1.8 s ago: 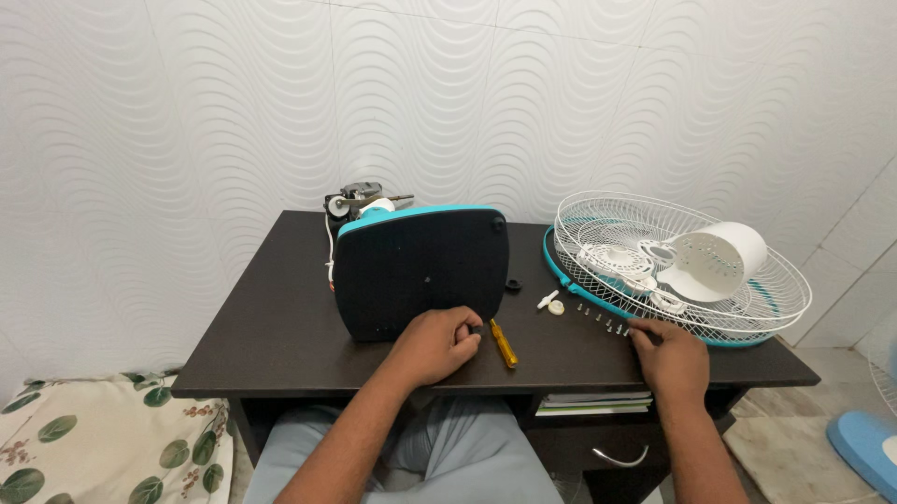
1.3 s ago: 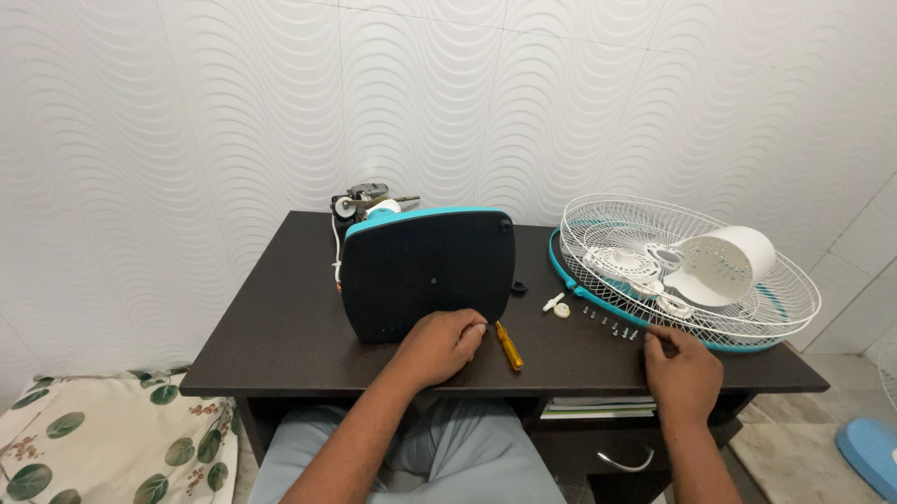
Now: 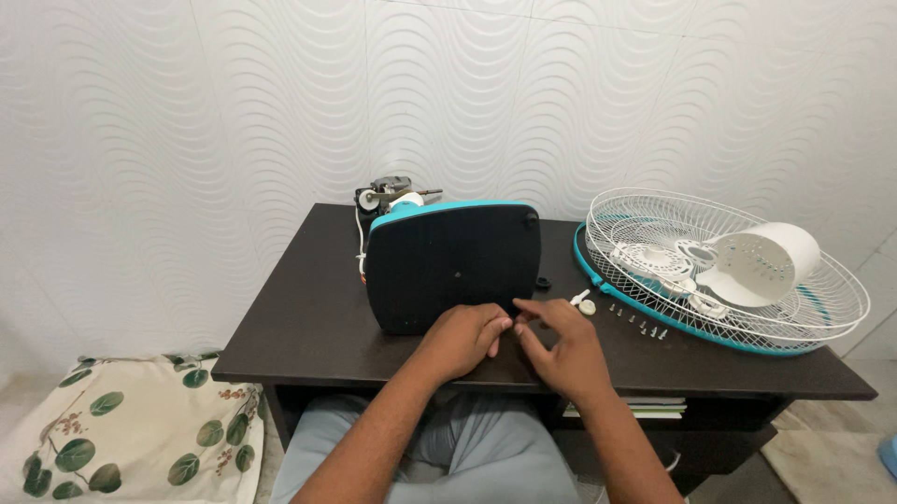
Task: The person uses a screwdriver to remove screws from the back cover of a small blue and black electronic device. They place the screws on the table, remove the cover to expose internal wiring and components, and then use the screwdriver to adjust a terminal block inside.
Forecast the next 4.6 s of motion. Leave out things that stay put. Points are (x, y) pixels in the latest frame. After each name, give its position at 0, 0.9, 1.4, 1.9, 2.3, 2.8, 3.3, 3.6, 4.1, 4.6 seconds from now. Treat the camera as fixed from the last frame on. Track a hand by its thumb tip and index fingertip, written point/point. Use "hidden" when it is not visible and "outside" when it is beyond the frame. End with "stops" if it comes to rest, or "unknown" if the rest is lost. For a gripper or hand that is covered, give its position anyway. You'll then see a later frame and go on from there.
yellow-handled screwdriver: (531, 340) (531, 340) (531, 340) (531, 340) (531, 340) (531, 340) (531, 340) (531, 340) (529, 331) (584, 304)
black and teal fan base: (454, 269) (454, 269) (454, 269) (454, 269) (454, 269) (454, 269) (454, 269) (454, 269) (440, 268) (445, 285)
small black rubber foot: (513, 322) (517, 325) (535, 316) (590, 318) (689, 341) (681, 336) stops
left hand: (508, 320)/(505, 332) (505, 319)/(505, 329) (506, 322)/(506, 331) (507, 323)/(504, 331) (502, 319)/(500, 330) (505, 320)/(503, 328) (505, 320)/(502, 331) (501, 318)/(499, 326) (514, 259)/(517, 208) (513, 262)/(513, 235)
right hand: (519, 327)/(518, 301) (518, 333)/(523, 321) (538, 312)/(537, 313) (588, 330)/(600, 313) (687, 348)/(698, 339) (684, 343)/(690, 330) (654, 347)/(664, 357) (556, 330)/(566, 336) (526, 335)/(536, 328) (578, 305)/(578, 285)

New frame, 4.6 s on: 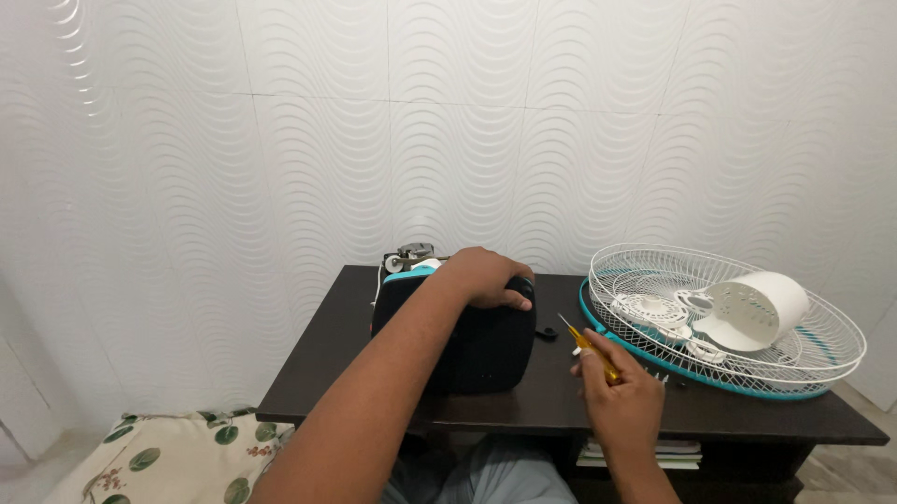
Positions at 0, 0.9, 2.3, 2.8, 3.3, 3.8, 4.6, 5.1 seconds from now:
yellow-handled screwdriver: (589, 349) (562, 343) hidden (543, 324) (555, 327) (541, 328) stops
right hand: (587, 351)/(587, 333) (557, 338)/(563, 323) (534, 326)/(542, 314) (534, 322)/(555, 332) (540, 312)/(563, 332) (535, 328)/(555, 327) (541, 321)/(556, 337) (537, 325)/(554, 308)

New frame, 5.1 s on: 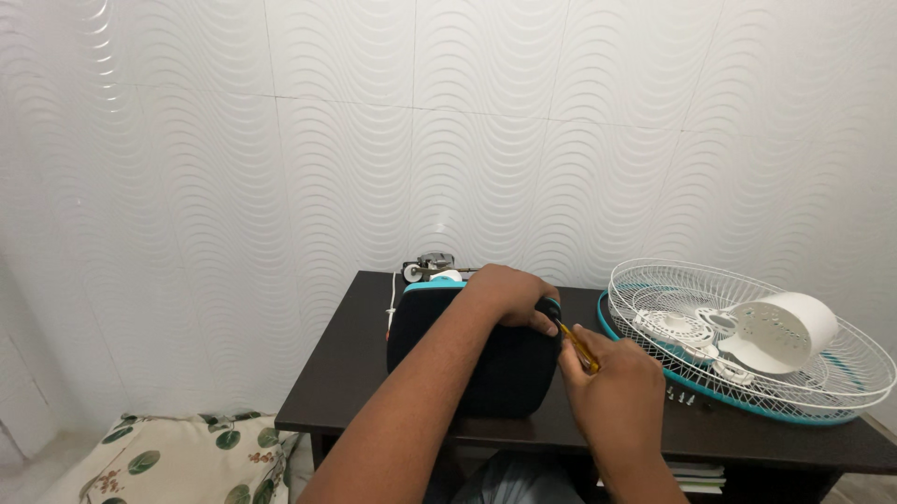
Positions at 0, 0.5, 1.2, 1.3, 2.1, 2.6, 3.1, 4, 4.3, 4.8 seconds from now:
right hand: (562, 343)/(579, 326) (559, 343)/(577, 345) (555, 350)/(573, 344) (555, 343)/(579, 343) (559, 348)/(573, 343) (561, 346)/(578, 350) (560, 347)/(578, 349) (554, 353)/(561, 342) (561, 350)/(578, 342) (572, 344)/(574, 326)

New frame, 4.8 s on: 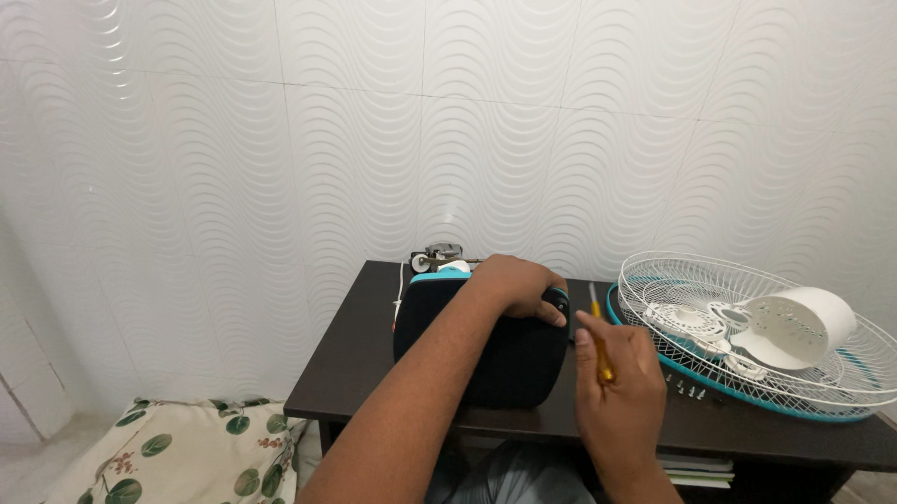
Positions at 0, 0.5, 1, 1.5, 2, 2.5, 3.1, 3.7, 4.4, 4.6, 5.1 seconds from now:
yellow-handled screwdriver: (600, 340) (595, 289) (592, 290) (588, 289) (612, 328) (605, 349) (596, 345) (600, 343) (587, 342) stops
left hand: (561, 329)/(558, 298) (540, 344)/(552, 299) (543, 342)/(549, 302) (543, 342)/(548, 302) (545, 336)/(558, 291) (546, 318)/(567, 309) stops
right hand: (580, 334)/(583, 316) (551, 318)/(571, 292) (554, 315)/(567, 299) (557, 318)/(563, 295) (597, 335)/(620, 307) (592, 346)/(609, 340) (585, 340)/(593, 340) (585, 333)/(595, 340) (572, 338)/(584, 329) (572, 332)/(595, 335) (571, 334)/(593, 333)

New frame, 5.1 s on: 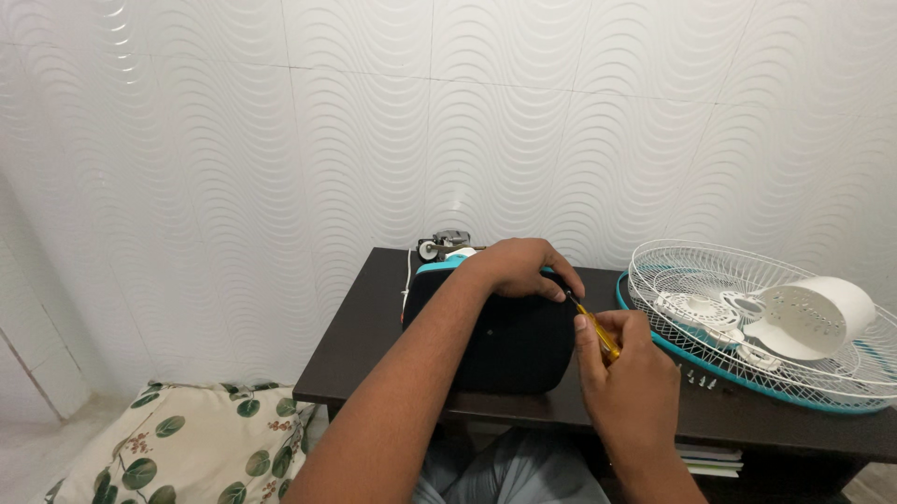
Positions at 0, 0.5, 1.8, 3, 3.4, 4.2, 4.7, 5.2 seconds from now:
yellow-handled screwdriver: (598, 332) (590, 337) (595, 329) (593, 334) (585, 340) stops
right hand: (581, 324)/(604, 322) (581, 342)/(581, 324) (577, 326)/(592, 307) (575, 319)/(594, 325) (569, 332)/(580, 317) (568, 329)/(573, 311) (569, 328)/(576, 312) (574, 325)/(578, 310)

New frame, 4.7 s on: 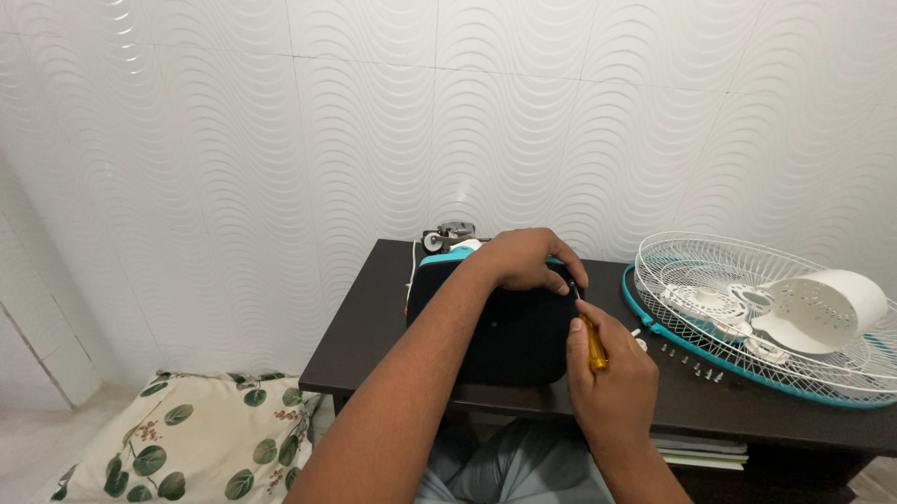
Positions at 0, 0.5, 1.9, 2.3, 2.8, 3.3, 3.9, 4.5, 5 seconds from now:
yellow-handled screwdriver: (593, 342) (593, 338) (580, 335) (586, 338) (587, 333) (610, 346) (597, 331) (595, 331) (602, 320)
right hand: (573, 322)/(581, 306) (578, 319)/(582, 304) (566, 328)/(588, 308) (562, 325)/(574, 311) (571, 324)/(585, 313) (586, 334)/(590, 319) (579, 324)/(592, 308) (575, 323)/(589, 304) (582, 313)/(596, 296)

